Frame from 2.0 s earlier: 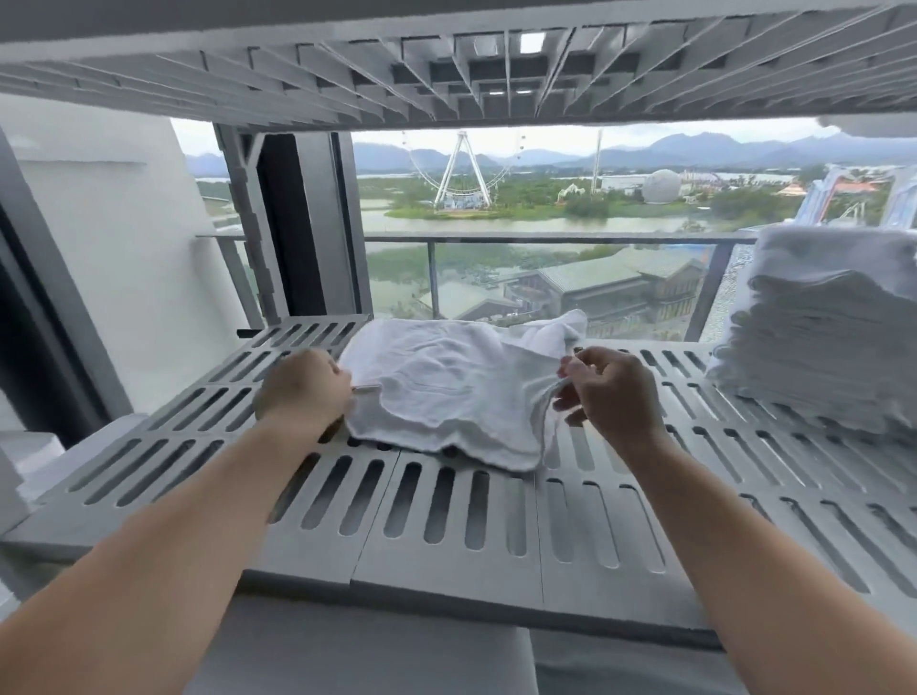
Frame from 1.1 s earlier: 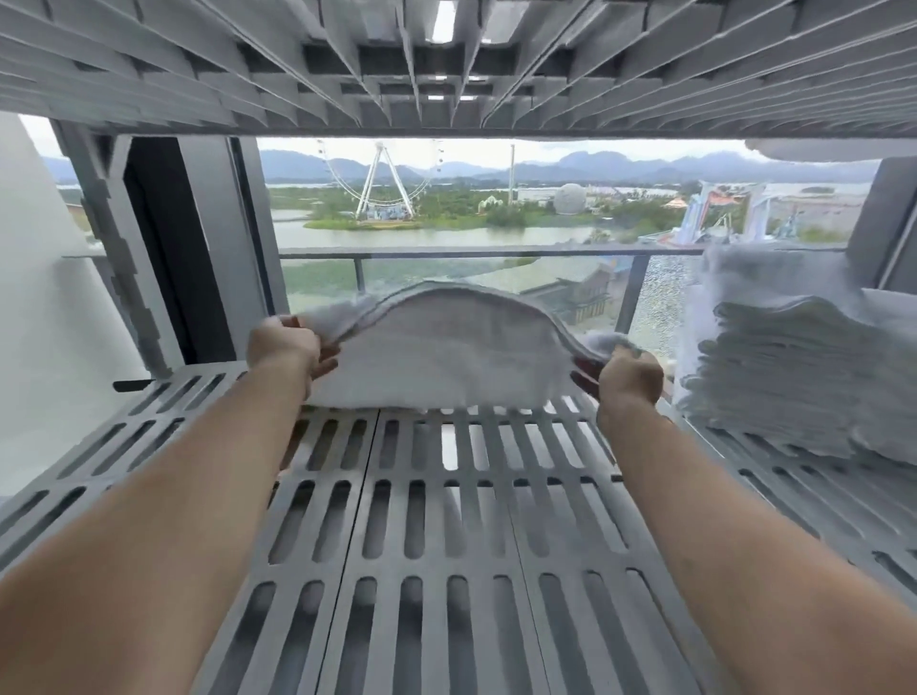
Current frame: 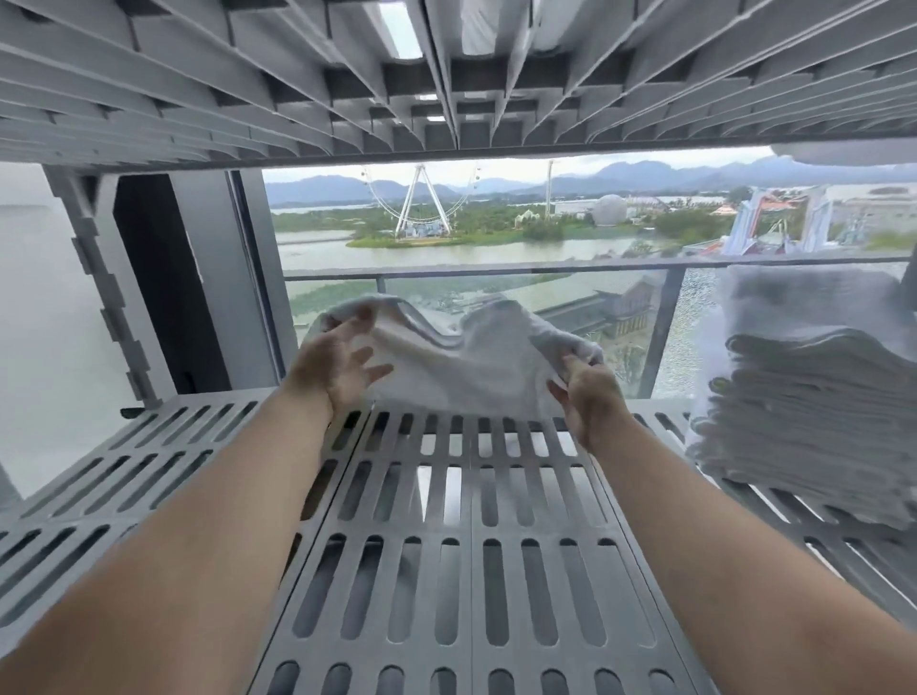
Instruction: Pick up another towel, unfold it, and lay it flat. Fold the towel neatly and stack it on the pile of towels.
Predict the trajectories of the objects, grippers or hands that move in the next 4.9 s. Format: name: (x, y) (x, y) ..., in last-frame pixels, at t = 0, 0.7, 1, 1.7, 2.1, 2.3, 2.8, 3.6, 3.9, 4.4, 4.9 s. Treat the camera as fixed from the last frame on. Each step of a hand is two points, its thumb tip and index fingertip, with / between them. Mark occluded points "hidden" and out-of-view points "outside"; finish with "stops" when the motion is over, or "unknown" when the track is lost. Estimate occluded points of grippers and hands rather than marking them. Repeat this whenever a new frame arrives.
white towel: (458, 361) (441, 415) (431, 388) (440, 445) (439, 463) (447, 502) (454, 594) (432, 647) (441, 650) (455, 669) (490, 582)
left hand: (379, 309)/(381, 301) (314, 401)/(340, 395) (320, 408)/(334, 415) (279, 446)/(280, 433) (217, 492)/(254, 472) (214, 531)/(248, 521) outside outside outside (485, 603)/(479, 617) (478, 471)/(449, 440)
right hand: (562, 355)/(552, 340) (580, 389)/(559, 382) (557, 427)/(537, 416) (647, 462)/(634, 463) (678, 492)/(640, 461) (685, 546)/(668, 503) outside outside outside (586, 583)/(563, 555) (630, 479)/(634, 473)

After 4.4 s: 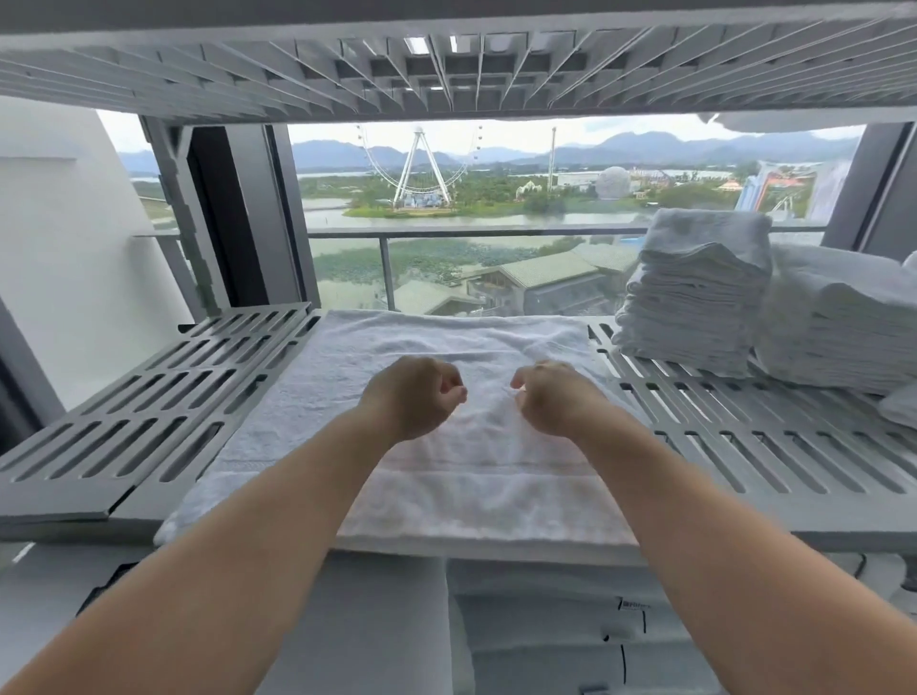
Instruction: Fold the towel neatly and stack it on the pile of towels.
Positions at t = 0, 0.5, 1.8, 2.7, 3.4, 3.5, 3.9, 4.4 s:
white towel: (444, 430) (470, 422) (453, 407) (452, 408) (456, 399) (471, 391) (472, 397) (432, 414)
left hand: (462, 387)/(459, 398) (463, 349)/(443, 336) (468, 324)/(466, 320) (484, 330)/(486, 303) (478, 286)/(492, 293) (524, 247)/(530, 257) (494, 332)/(494, 330) (363, 350)/(331, 338)
right hand: (526, 389)/(515, 383) (568, 353)/(574, 355) (503, 298)/(502, 306) (515, 321)/(518, 326) (551, 273)/(543, 283) (589, 239)/(584, 235) (539, 329)/(529, 326) (435, 348)/(430, 334)

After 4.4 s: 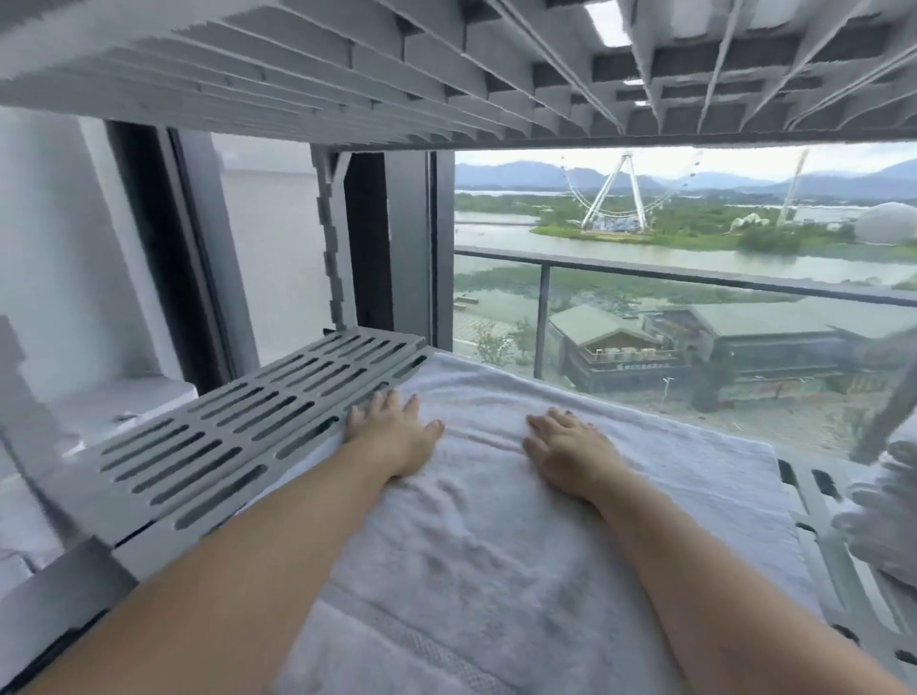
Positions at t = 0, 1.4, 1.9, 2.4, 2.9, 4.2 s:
white towel: (502, 523) (494, 542) (494, 598) (494, 600) (486, 603) (467, 624)
left hand: (437, 418)/(413, 391) (436, 378)/(452, 382) (386, 450)/(403, 457) (382, 455)/(402, 468) (429, 431)/(441, 453) (430, 593)/(457, 548)
right hand: (526, 438)/(530, 414) (639, 451)/(652, 447) (730, 584)/(694, 561) (731, 593)/(694, 585) (636, 504)/(625, 510) (520, 645)/(533, 628)

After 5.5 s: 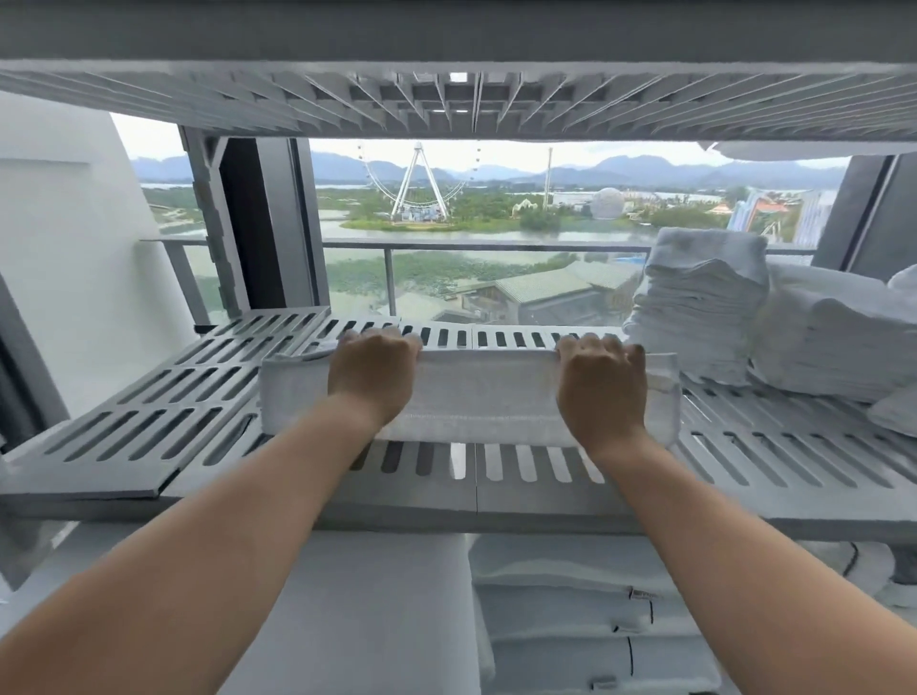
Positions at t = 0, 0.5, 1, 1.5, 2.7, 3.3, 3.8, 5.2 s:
white towel: (473, 396) (472, 390) (458, 388) (456, 387) (483, 380) (427, 378) (366, 383) (384, 372)
left hand: (383, 351)/(405, 354) (416, 346)/(427, 346) (394, 346)/(394, 343) (531, 353)/(528, 348) (466, 359)/(432, 345) (365, 341)/(366, 338) (316, 322)/(336, 328) (334, 315)/(359, 320)
right hand: (591, 362)/(577, 358) (551, 352)/(549, 356) (542, 341)/(551, 349) (551, 351)/(586, 363) (568, 320)/(566, 337) (464, 270)/(468, 284) (356, 327)/(357, 328) (302, 370)/(320, 348)

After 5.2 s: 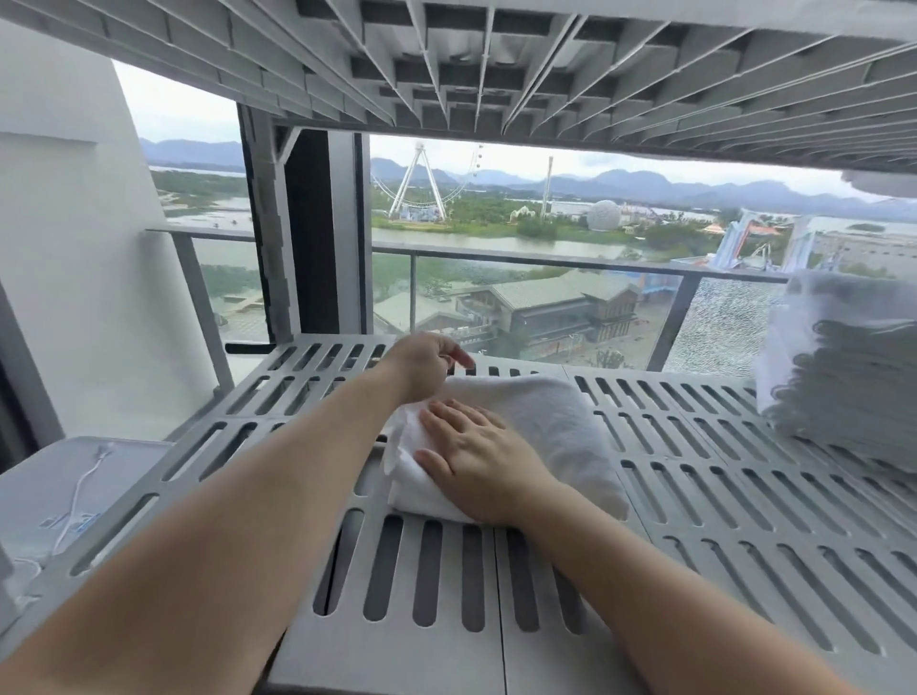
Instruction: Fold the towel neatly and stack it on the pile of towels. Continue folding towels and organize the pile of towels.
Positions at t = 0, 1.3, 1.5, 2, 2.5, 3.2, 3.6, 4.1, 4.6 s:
white towel: (509, 444) (567, 452) (587, 466) (831, 443) outside outside outside outside outside
left hand: (436, 362)/(469, 371) (590, 495)/(551, 429) (623, 507)/(595, 433) outside outside outside outside outside outside
right hand: (417, 446)/(424, 407) (644, 483)/(670, 433) (698, 499)/(711, 432) outside outside outside outside outside outside

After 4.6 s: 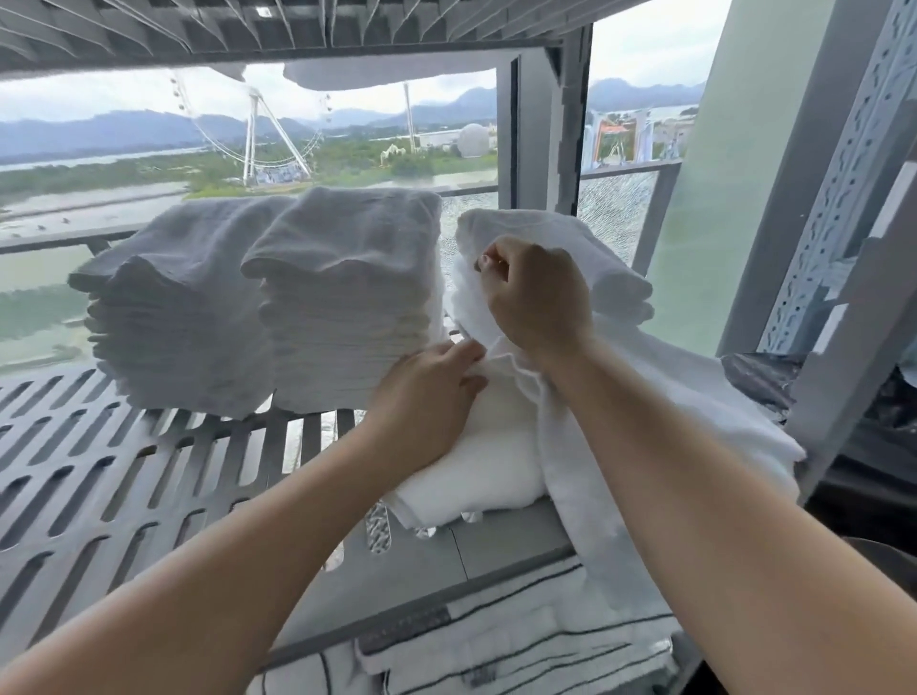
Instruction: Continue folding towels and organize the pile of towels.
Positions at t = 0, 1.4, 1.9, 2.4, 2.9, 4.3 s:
white towel: (573, 430) outside outside outside outside outside
left hand: (478, 375)/(478, 357) outside outside outside outside outside
right hand: (492, 252)/(489, 265) outside outside outside outside outside

